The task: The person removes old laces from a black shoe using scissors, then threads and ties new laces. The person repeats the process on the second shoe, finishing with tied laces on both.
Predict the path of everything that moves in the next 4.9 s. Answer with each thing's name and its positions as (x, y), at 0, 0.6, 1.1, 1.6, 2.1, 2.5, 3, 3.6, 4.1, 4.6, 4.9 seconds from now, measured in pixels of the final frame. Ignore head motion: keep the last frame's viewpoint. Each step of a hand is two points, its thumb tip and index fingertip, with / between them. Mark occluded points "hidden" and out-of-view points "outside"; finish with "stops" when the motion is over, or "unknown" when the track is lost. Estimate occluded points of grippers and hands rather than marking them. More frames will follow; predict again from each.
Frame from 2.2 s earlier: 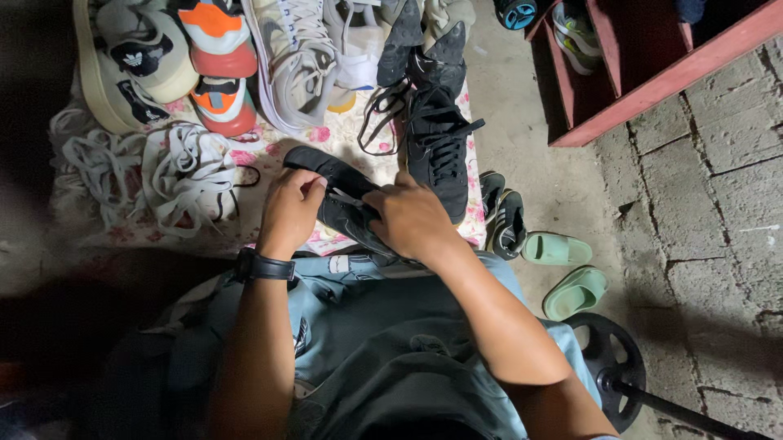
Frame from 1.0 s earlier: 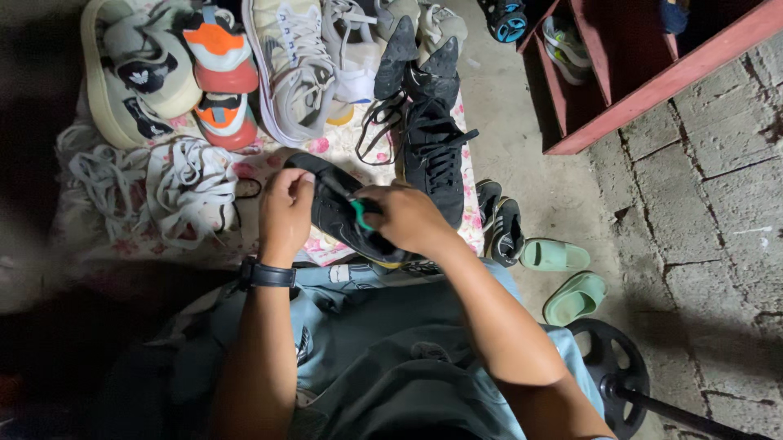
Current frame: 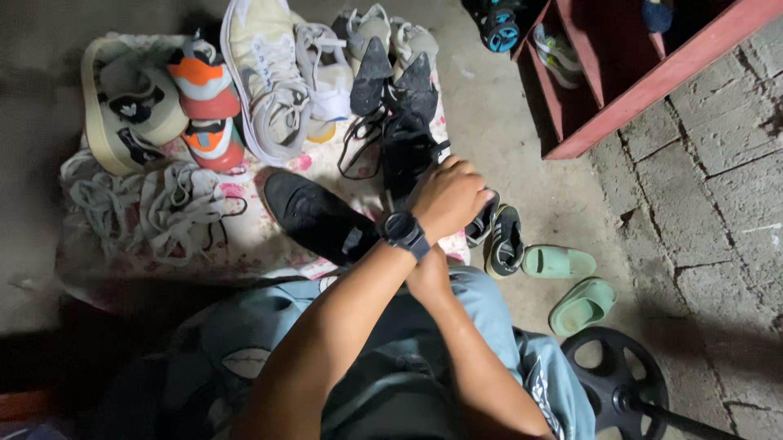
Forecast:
black sneaker with gum sole: (325, 221) (328, 228) (320, 203) (332, 194) (329, 222) (335, 221) (331, 222) (334, 221) (334, 219) (324, 234) (322, 232)
green-handled scissors: (390, 205) (393, 240) (373, 247) (377, 247) (379, 246) (376, 249) (366, 256) (362, 256) (362, 254) (364, 228) (348, 221)
left hand: (482, 192)/(484, 182) (348, 238)/(310, 197) (344, 230)/(347, 195) (364, 243)/(366, 198) (329, 238)/(316, 201) (317, 225)/(311, 203) (332, 222)/(328, 212) (336, 215)/(330, 210) (335, 212)/(330, 211) (313, 215)/(309, 214) (311, 213)/(307, 211)
right hand: (397, 255)/(402, 239) (391, 251)/(393, 226) (371, 259)/(374, 235) (369, 252)/(377, 233) (368, 249)/(377, 235) (367, 255)/(375, 236) (361, 267)/(368, 243) (364, 269)/(369, 237) (363, 268)/(368, 236) (377, 245)/(370, 217) (364, 237)/(348, 215)

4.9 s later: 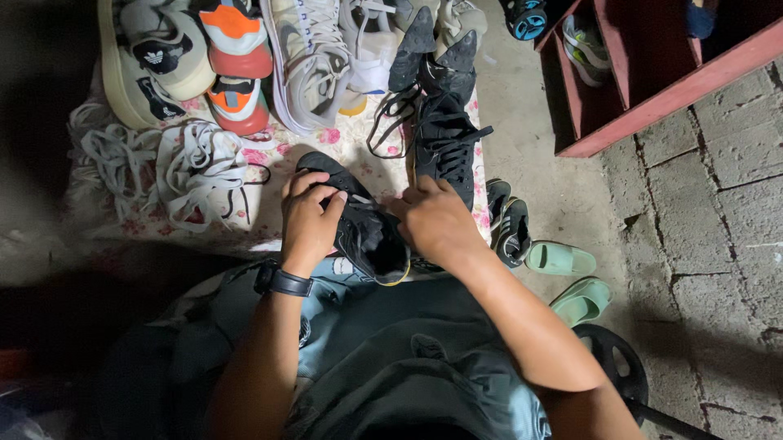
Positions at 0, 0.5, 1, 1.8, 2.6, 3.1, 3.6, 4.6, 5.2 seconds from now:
black sneaker with gum sole: (354, 218) (351, 218) (351, 217) (351, 214) (349, 217) (354, 210) (363, 207) (373, 202) (360, 215)
green-handled scissors: (385, 209) (361, 199) (388, 180) (414, 209) (409, 233) (400, 221) (417, 201) (447, 216) (414, 205)
left hand: (342, 196)/(337, 193) (342, 193)/(335, 192) (326, 184)/(319, 182) (502, 185)/(506, 162) (331, 227)/(328, 215) (364, 208)/(358, 202) (331, 207)/(307, 186) (329, 205)/(334, 184) (336, 200)/(321, 179)
right hand: (402, 227)/(386, 203) (382, 211)/(374, 192) (394, 203)/(388, 177) (407, 257)/(413, 245) (408, 245)/(411, 220) (401, 235)/(407, 203) (409, 212)/(416, 194) (430, 223)/(443, 202) (404, 213)/(413, 195)

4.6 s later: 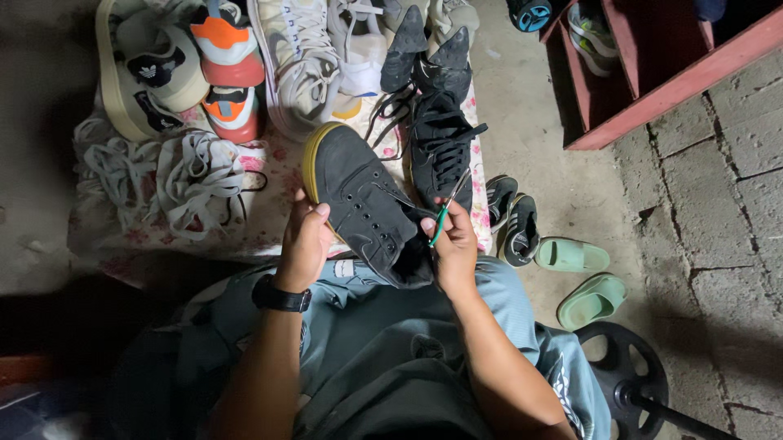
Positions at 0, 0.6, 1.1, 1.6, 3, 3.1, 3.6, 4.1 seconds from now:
black sneaker with gum sole: (366, 204) (355, 217) (353, 220) (346, 215) (344, 203) (341, 207) (335, 214) (334, 213)
green-handled scissors: (443, 215) (410, 205) (398, 201) stops
left hand: (321, 209)/(326, 187) (328, 204)/(312, 183) (323, 214)/(326, 205) (303, 200)/(303, 197) (375, 234)/(371, 227) (391, 247)/(391, 244) (387, 236)/(386, 238) (389, 238)/(387, 237)
right hand: (426, 223)/(438, 200) (400, 214)/(409, 194) (396, 211)/(398, 189) (394, 207)/(392, 183) (391, 208)/(396, 185) stops

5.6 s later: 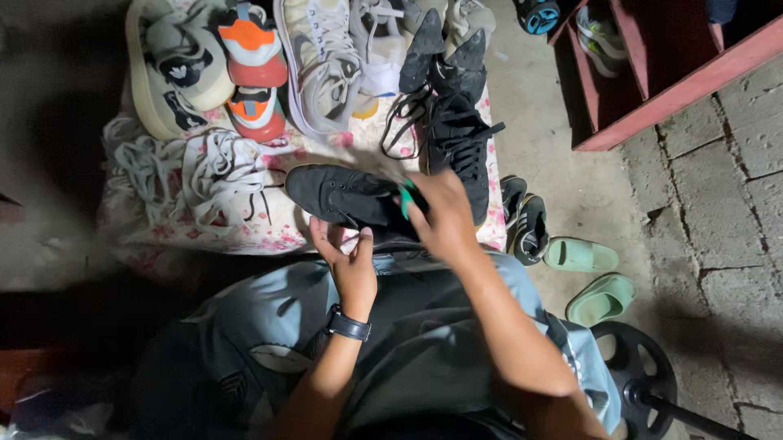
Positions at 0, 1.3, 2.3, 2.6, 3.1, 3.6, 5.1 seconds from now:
black sneaker with gum sole: (358, 199) (365, 189) (367, 191) (367, 192) (373, 194) (381, 190) (393, 187)
green-handled scissors: (403, 193) (420, 219) (398, 237) (399, 242) (389, 233) (381, 225) (387, 221)
left hand: (365, 231)/(315, 215) (319, 171)/(301, 144) (366, 211)/(305, 190) (364, 216)/(307, 188) (361, 222)/(357, 217) (361, 220)/(362, 220) (366, 214)/(367, 216)
right hand: (411, 208)/(413, 179) (422, 244)/(419, 210) (413, 260)/(404, 229) (412, 263)/(404, 231) (397, 255)/(400, 233) (384, 251)/(396, 241) (391, 246)/(397, 231)

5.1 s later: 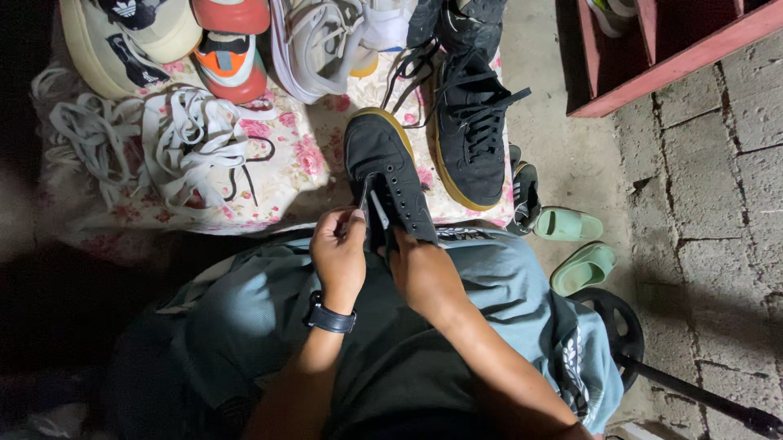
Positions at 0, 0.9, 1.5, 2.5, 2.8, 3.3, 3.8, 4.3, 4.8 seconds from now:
black sneaker with gum sole: (389, 183) (391, 181) (389, 184) (389, 183) (387, 182) (387, 192) (395, 203) (382, 194) (339, 188)
green-handled scissors: (384, 222) (391, 210) (395, 203) (402, 202) (396, 206) (431, 225) (459, 229) (439, 210) (404, 191)
left hand: (359, 213)/(359, 214) (375, 212)/(368, 209) (386, 210)/(373, 201) (386, 211)/(373, 202) (383, 211)/(370, 201) (389, 208)/(361, 177) (401, 191)/(400, 176) (404, 192)/(398, 161) (328, 204)/(320, 175)
right hand: (389, 251)/(394, 233) (399, 242)/(411, 207) (409, 236)/(416, 204) (410, 234)/(415, 205) (408, 239)/(414, 212) (434, 243)/(440, 206) (447, 237)/(458, 214) (427, 219)/(436, 199) (404, 204)/(417, 180)

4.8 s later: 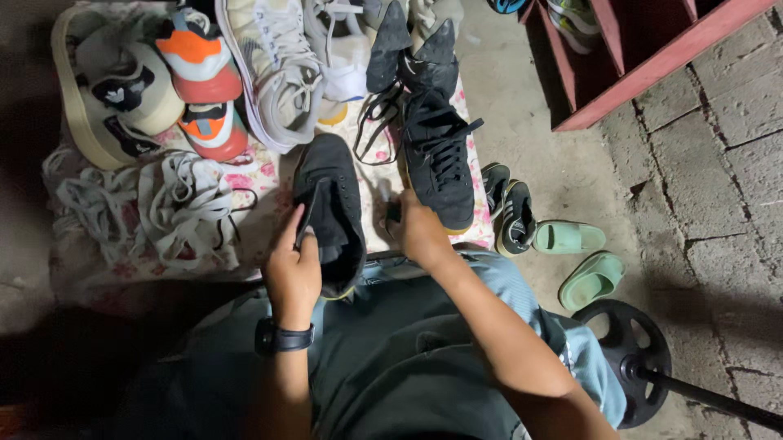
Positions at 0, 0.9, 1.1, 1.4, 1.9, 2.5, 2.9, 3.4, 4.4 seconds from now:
black sneaker with gum sole: (329, 215) (330, 217) (332, 220) (331, 220) (347, 225) stops
black shoelace: (377, 127) (377, 127) (377, 128) (381, 128) (419, 260) (477, 327) (375, 364) (481, 306) (375, 147)
left hand: (313, 231)/(303, 204) (324, 235)/(303, 198) (324, 237)/(304, 199) (321, 242)/(305, 202) (405, 280)/(407, 257) (383, 339)/(389, 339) outside (267, 264)/(280, 250) (208, 160)/(213, 186)
right hand: (390, 223)/(401, 199) (383, 186)/(379, 161) (390, 183)/(384, 152) (383, 172)/(383, 165) (416, 294)/(413, 281) (534, 321)/(528, 312) (623, 299)/(616, 296) (627, 247)/(631, 253) (536, 114)/(537, 115)

